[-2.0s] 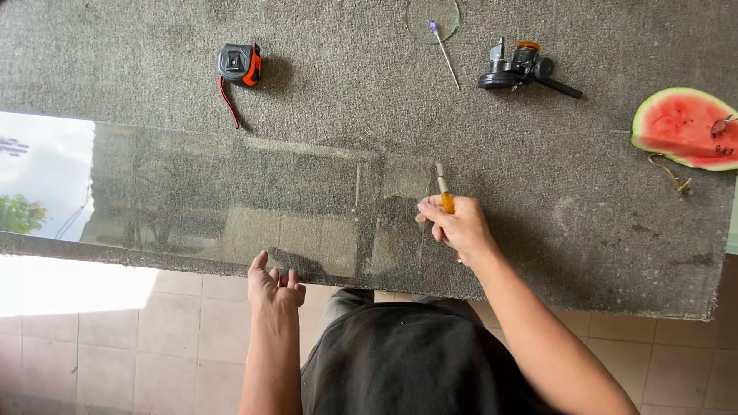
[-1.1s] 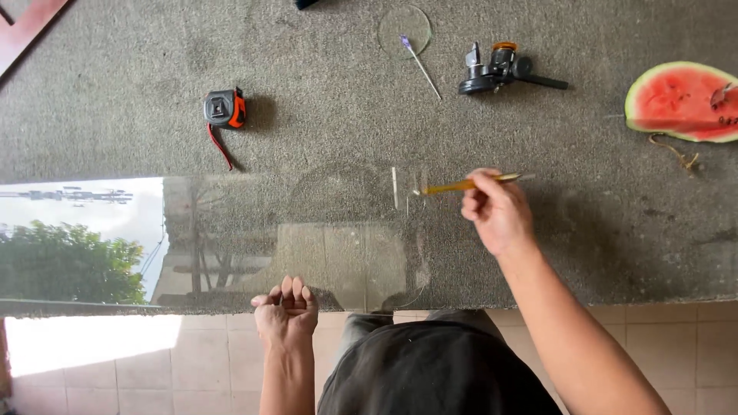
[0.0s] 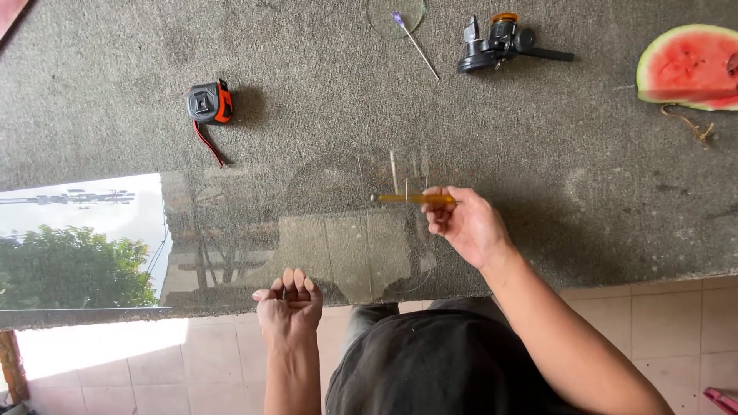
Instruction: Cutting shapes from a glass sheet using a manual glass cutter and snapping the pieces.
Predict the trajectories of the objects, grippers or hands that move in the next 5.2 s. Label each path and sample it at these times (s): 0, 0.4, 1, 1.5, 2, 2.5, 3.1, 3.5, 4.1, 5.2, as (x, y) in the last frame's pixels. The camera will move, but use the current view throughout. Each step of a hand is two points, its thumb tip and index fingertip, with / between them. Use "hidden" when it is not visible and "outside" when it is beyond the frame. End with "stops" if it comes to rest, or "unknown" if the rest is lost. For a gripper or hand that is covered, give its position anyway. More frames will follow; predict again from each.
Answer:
yellow glass cutter: (424, 199) (420, 206) (440, 194) (559, 201) (457, 234) (508, 244) (517, 359) outside (566, 341) (575, 398)
long glass sheet: (213, 236) (219, 230) (192, 228) (185, 229) (178, 236) (341, 257) stops
small glass piece with circle cut: hidden hidden (400, 257) (400, 257) (400, 257) (400, 257) (410, 257) (462, 281) (481, 263) (512, 268)
small glass shard: hidden hidden hidden (398, 219) (386, 215) (487, 239) hidden hidden hidden hidden
left hand: (266, 279)/(274, 296) (272, 276)/(272, 289) (261, 279)/(279, 270) (236, 273)/(257, 271) (239, 263)/(263, 276) (258, 270)/(261, 289) (404, 247)/(377, 233) (436, 261)/(434, 263) (456, 247)/(442, 225) (486, 272)/(481, 264)
right hand: (449, 189)/(429, 194) (442, 197)/(418, 200) (460, 185)/(434, 187) (566, 182)/(557, 188) (400, 233)/(396, 223) (479, 268)/(495, 257) (507, 345)/(524, 324) outside/(577, 409) (543, 329)/(539, 318) (575, 391)/(549, 373)

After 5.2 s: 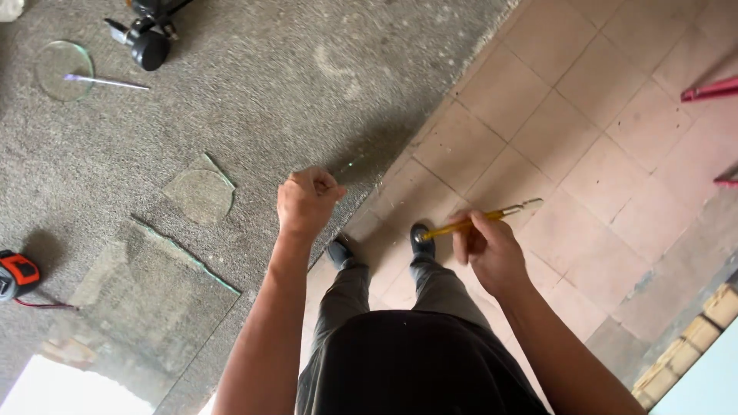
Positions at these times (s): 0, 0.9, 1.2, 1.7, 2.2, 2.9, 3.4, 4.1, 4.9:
yellow glass cutter: (480, 219) (417, 223) (420, 225) (416, 224) (404, 236) (430, 240) (435, 250) (442, 253) (451, 249)
small glass piece with circle cut: (352, 169) (362, 183) (363, 183) (362, 184) (364, 188) (380, 198) (383, 206) (381, 216) (386, 258)
left hand: (344, 191)/(335, 189) (345, 182)/(307, 154) (346, 181)/(308, 156) (345, 182)/(311, 158) (346, 187)/(317, 174) (349, 199)/(348, 202) (360, 220)/(350, 224) (357, 225)/(351, 228) (373, 243)/(369, 248)
right hand: (474, 213)/(448, 219) (429, 218)/(411, 214) (430, 220)/(412, 215) (430, 219)/(412, 215) (419, 236)/(406, 231) (443, 241)/(434, 239) (455, 252)/(440, 245) (466, 253)/(444, 244) (476, 248)/(454, 244)

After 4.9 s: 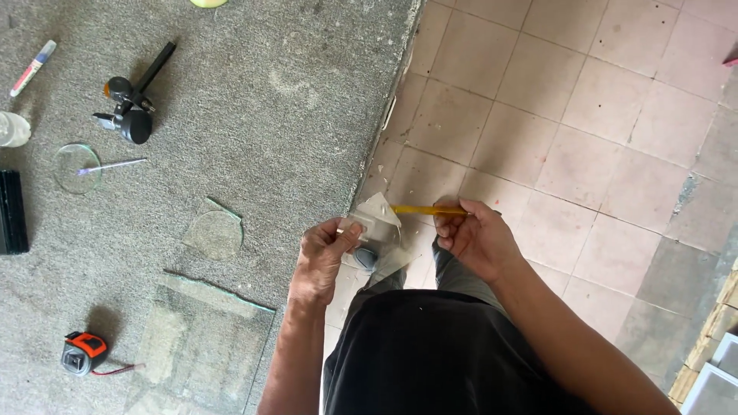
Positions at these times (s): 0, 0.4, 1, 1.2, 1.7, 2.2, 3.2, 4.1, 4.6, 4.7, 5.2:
yellow glass cutter: (441, 210) (435, 217) (439, 221) (439, 220) (446, 223) (356, 157) (307, 158) (307, 179) (327, 179) (339, 165) (410, 234)
small glass piece with circle cut: (375, 233) (368, 244) (360, 228) (355, 218) (289, 228) (273, 185) (254, 190) (281, 176) (275, 181) (283, 184) (329, 229)
left hand: (363, 225)/(362, 231) (366, 229)/(362, 234) (348, 225)/(349, 231) (340, 217)/(342, 226) (280, 235)/(284, 235) (259, 193)/(246, 194) (358, 306)/(345, 302) (287, 181)/(256, 193) (278, 177)/(244, 191) (280, 178)/(259, 186) (320, 217)/(325, 221)
right hand: (463, 201)/(441, 204) (456, 204)/(434, 208) (460, 213)/(438, 215) (461, 213)/(440, 214) (451, 199)/(442, 219) (349, 172)/(335, 160) (291, 169)/(301, 171) (297, 182)/(298, 183) (312, 190)/(316, 188) (327, 184)/(322, 174) (414, 233)/(413, 241)

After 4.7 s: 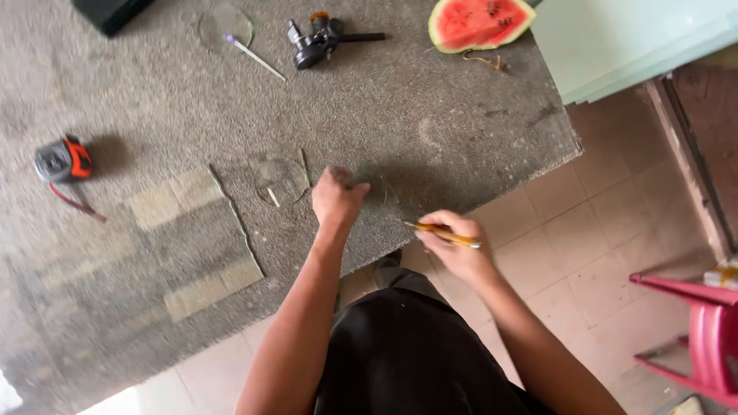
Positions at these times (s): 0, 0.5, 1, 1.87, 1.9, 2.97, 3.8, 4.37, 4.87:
yellow glass cutter: (443, 234) (443, 324) (470, 346) (457, 299) (454, 295) (401, 124) (391, 120) stops
small glass piece with circle cut: (371, 198) (391, 266) (401, 296) (385, 176) (384, 176) (375, 169) stops
left hand: (369, 190)/(346, 180) (388, 251)/(385, 255) (396, 288)/(393, 287) (369, 177)/(362, 163) (365, 175)/(352, 155) unknown
right hand: (419, 236)/(420, 226) (442, 322)/(434, 326) (461, 340)/(457, 343) (452, 302)/(447, 306) (449, 298)/(443, 298) (409, 136)/(399, 113) outside (564, 256)/(563, 255) outside/(512, 16)

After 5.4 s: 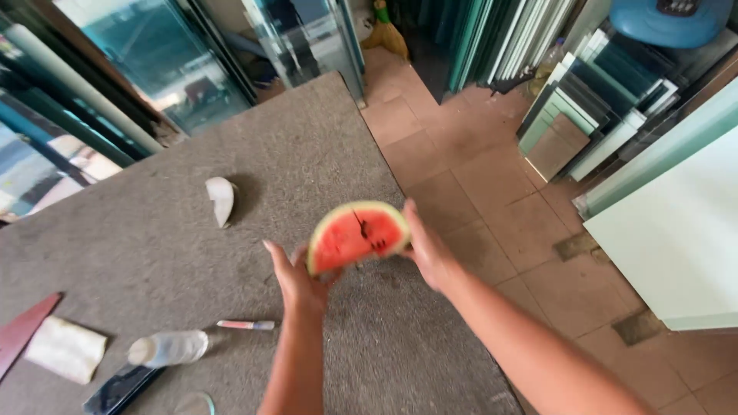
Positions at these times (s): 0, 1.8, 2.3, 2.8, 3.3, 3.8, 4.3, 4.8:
watermelon slice: (359, 235) hidden (343, 253) hidden hidden hidden hidden hidden
left hand: (262, 243)/(306, 242) outside outside outside outside outside outside outside

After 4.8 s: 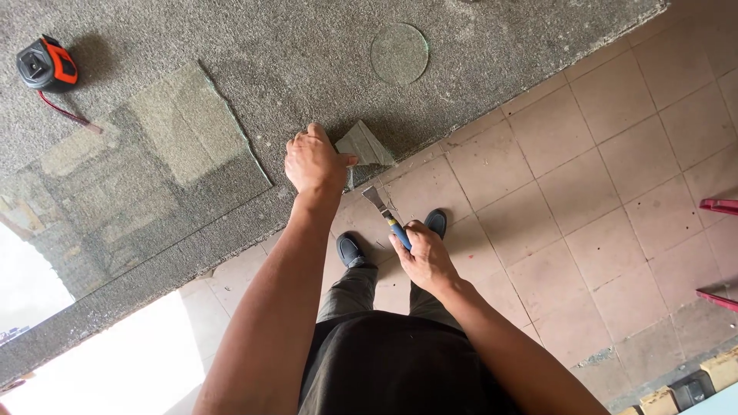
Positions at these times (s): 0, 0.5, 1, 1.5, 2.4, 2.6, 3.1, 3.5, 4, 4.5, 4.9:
small glass piece with circle cut: (363, 153) (366, 150) (365, 152) (365, 152) (351, 159) (350, 160) (348, 158) (350, 159) (321, 201) (339, 161) (343, 167)
blue-handled pliers: (390, 220) (410, 211) (408, 202) (408, 200) (393, 222) (384, 216) (386, 214) (446, 263) (448, 260) (426, 259) (386, 229)
left hand: (355, 160)/(321, 141) (356, 161)/(322, 141) (356, 162)/(323, 141) (357, 163)/(323, 142) (342, 156)/(306, 116) (344, 157)/(305, 115) (343, 156)/(309, 124) (348, 160)/(313, 140) (316, 183)/(313, 193) (348, 166)/(339, 154) (347, 169)/(317, 131)
right hand: (393, 235)/(401, 241) (413, 237)/(418, 239) (416, 222)/(425, 226) (417, 218)/(423, 223) (396, 240)/(398, 243) (389, 237)/(394, 237) (394, 234)/(399, 235) (442, 284)/(453, 294) (449, 282)/(457, 291) (428, 280)/(435, 282) (391, 251)/(395, 254)

